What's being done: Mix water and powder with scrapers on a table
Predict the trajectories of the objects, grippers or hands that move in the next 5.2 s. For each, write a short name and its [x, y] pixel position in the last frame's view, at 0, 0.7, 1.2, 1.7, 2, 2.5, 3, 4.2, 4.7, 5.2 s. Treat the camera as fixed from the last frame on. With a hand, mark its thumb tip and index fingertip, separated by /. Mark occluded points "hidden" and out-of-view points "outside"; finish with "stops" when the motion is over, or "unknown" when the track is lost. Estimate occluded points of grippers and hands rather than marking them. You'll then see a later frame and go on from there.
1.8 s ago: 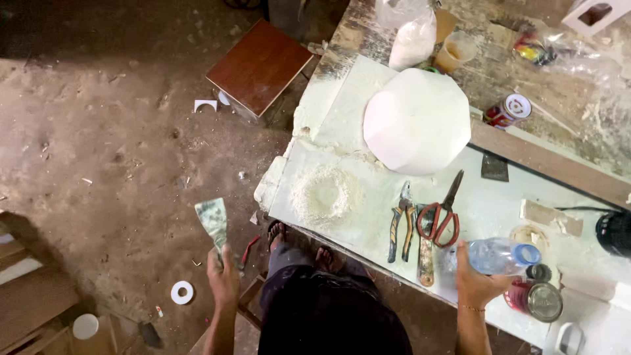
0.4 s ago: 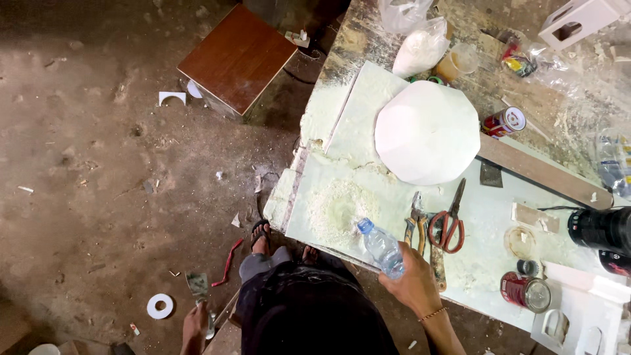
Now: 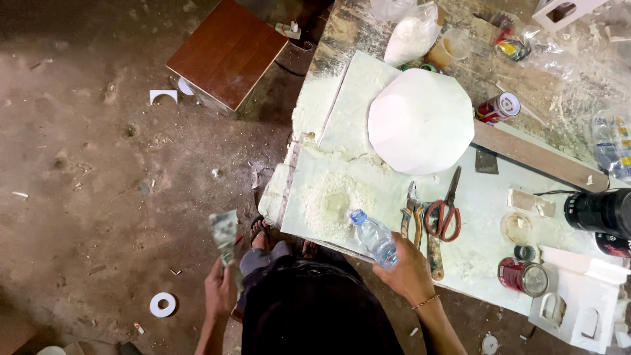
scraper with gray-green handle: [227, 248] [306, 219] [287, 220] [281, 263] [294, 261] [296, 261] [311, 269] [316, 271] [315, 274] [311, 276]
left hand: [230, 261]/[236, 255] [308, 231]/[297, 223] [293, 228]/[286, 221] [274, 267]/[270, 262] [291, 262]/[292, 258] [292, 262]/[287, 256] [307, 267]/[301, 282] [316, 274]/[304, 266] [318, 277]/[305, 265] [309, 279]/[305, 258]

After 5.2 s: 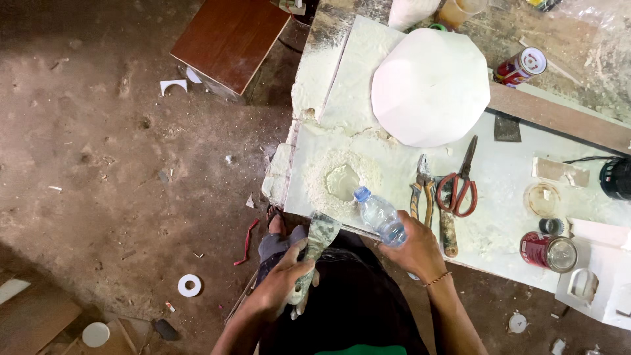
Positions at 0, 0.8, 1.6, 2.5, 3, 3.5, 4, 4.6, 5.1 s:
clear plastic water bottle: [381, 217] [382, 216] [394, 214] [392, 216] [388, 217] [386, 220] [377, 222] [392, 224] [556, 247]
scraper with gray-green handle: [313, 256] [277, 215] [280, 209] [281, 210] [273, 227] [276, 220] [270, 207] [276, 173] [284, 178]
left hand: [310, 259]/[308, 239] [276, 245]/[270, 212] [279, 230]/[277, 207] [279, 231]/[276, 206] [264, 231]/[270, 219] [272, 219]/[272, 209] [256, 205]/[265, 199] [262, 167]/[269, 163] [276, 191]/[280, 189]
right hand: [379, 246]/[394, 216] [377, 247]/[392, 219] [382, 234]/[405, 201] [386, 243]/[409, 208] [382, 244]/[403, 209] [378, 246]/[402, 217] [371, 246]/[387, 226] [369, 240]/[393, 223] [526, 223]/[577, 256]

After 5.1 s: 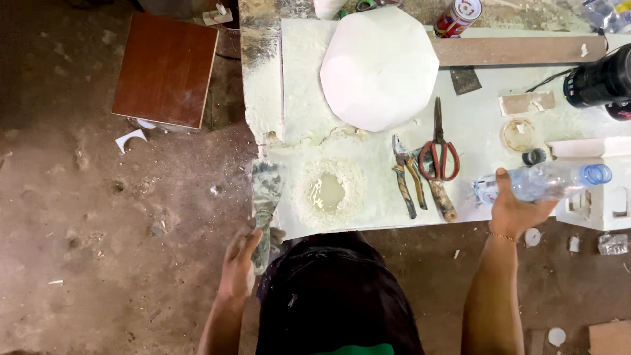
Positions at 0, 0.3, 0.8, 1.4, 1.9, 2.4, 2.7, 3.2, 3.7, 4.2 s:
scraper with gray-green handle: [263, 215] [284, 219] [280, 223] [279, 217] [251, 239] [261, 247] [265, 243] [262, 242] [256, 233] [272, 232]
scraper with orange handle: [439, 192] [439, 192] [436, 194] [467, 175] [426, 160] [401, 152] [379, 144] [337, 150] [369, 148] [396, 184]
left hand: [259, 233]/[264, 225] [289, 238]/[281, 223] [275, 236]/[285, 231] [284, 240]/[271, 219] [245, 262]/[238, 239] [257, 268]/[254, 248] [260, 264]/[257, 246] [266, 263]/[261, 239] [263, 245]/[252, 230] [277, 234]/[267, 225]
right hand: [505, 170]/[559, 185] [500, 165]/[553, 188] [436, 207]/[452, 209] [468, 170]/[471, 175] [427, 159]/[425, 159] [394, 155]/[398, 150] [369, 146]/[382, 130] [321, 162]/[323, 158] [354, 157]/[355, 152] [385, 179]/[400, 182]

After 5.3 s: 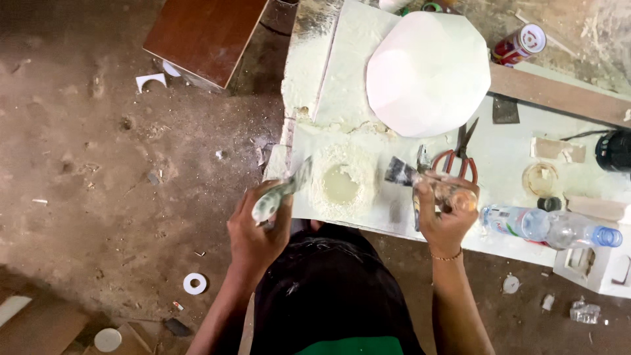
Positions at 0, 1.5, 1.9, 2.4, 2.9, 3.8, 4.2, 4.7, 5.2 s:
scraper with gray-green handle: [283, 190] [289, 228] [278, 226] [281, 222] [275, 221] [297, 206] [300, 209] [295, 200] [314, 198]
scraper with orange handle: [432, 185] [400, 235] [372, 221] [353, 218] [344, 201] [405, 212] [408, 198] [419, 182] [397, 174]
left hand: [288, 196]/[282, 186] [298, 233]/[278, 225] [288, 230]/[269, 224] [290, 227]/[271, 220] [283, 226]/[267, 217] [306, 211]/[297, 206] [310, 210]/[302, 207] [302, 204]/[291, 194] [327, 203]/[316, 193]
right hand: [423, 189]/[438, 184] [383, 226]/[404, 230] [351, 212]/[373, 216] [331, 210]/[353, 223] [321, 193]/[336, 191] [396, 204]/[416, 199] [397, 197]/[412, 190] [410, 182]/[429, 175] [388, 174]/[402, 167]

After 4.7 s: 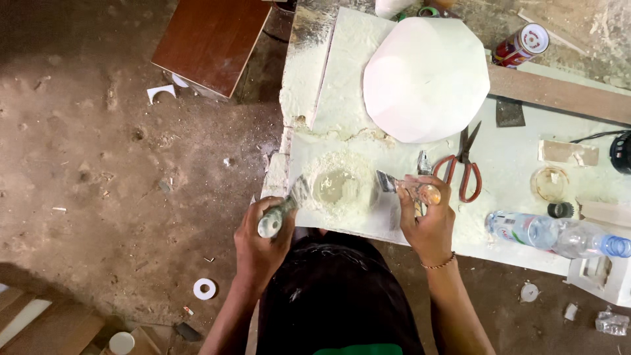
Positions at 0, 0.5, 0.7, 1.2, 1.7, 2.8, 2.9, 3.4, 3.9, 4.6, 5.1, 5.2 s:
scraper with gray-green handle: [284, 207] [302, 205] [293, 207] [291, 195] [298, 208] [299, 193] [282, 193] [290, 198] [279, 202] [299, 200] [292, 201] [293, 201]
scraper with orange handle: [409, 187] [386, 179] [399, 171] [365, 163] [361, 148] [385, 161] [377, 161] [412, 182] [388, 192] [387, 209] [390, 227] [377, 230]
left hand: [291, 211]/[280, 201] [316, 210]/[304, 200] [307, 210]/[294, 198] [307, 200]/[291, 186] [316, 215]/[300, 195] [305, 202]/[288, 183] [287, 200]/[266, 184] [302, 200]/[284, 189] [284, 208]/[261, 198] [315, 198]/[299, 186] [305, 201]/[291, 187] [306, 202]/[294, 188]
right hand: [400, 187]/[419, 180] [377, 179]/[392, 172] [390, 170]/[407, 161] [359, 167]/[364, 157] [354, 154]/[358, 140] [379, 164]/[394, 153] [367, 164]/[384, 153] [402, 178]/[424, 174] [375, 192]/[391, 186] [373, 205]/[394, 203] [376, 224]/[396, 224] [368, 222]/[383, 232]

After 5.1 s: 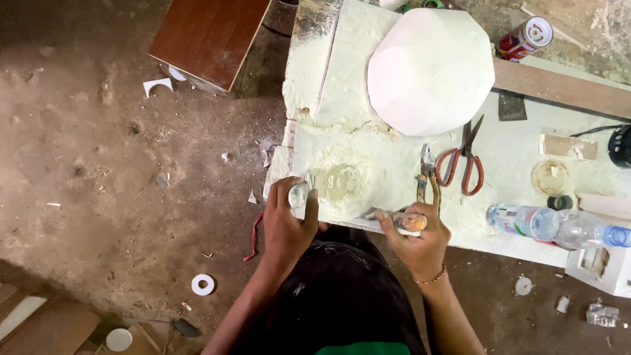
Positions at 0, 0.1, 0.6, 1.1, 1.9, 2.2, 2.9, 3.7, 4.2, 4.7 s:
scraper with gray-green handle: [301, 192] [302, 193] [294, 205] [318, 214] [285, 217] [304, 220] [286, 176] [294, 177] [292, 177] [276, 172]
scraper with orange handle: [397, 219] [385, 222] [396, 214] [399, 226] [374, 203] [389, 148] [387, 141] [369, 157] [427, 163] [424, 173]
left hand: [313, 192]/[300, 179] [315, 193]/[303, 180] [309, 205]/[293, 194] [337, 216]/[317, 206] [300, 221]/[280, 208] [324, 224]/[299, 216] [297, 183]/[281, 170] [304, 186]/[293, 168] [303, 182]/[289, 168] [276, 175]/[265, 170]
right hand: [384, 217]/[404, 217] [375, 214]/[390, 224] [384, 208]/[414, 216] [388, 215]/[415, 228] [355, 202]/[372, 199] [367, 138]/[392, 144] [359, 130]/[385, 140] [346, 147]/[367, 152] [425, 151]/[431, 176] [454, 158]/[439, 180]

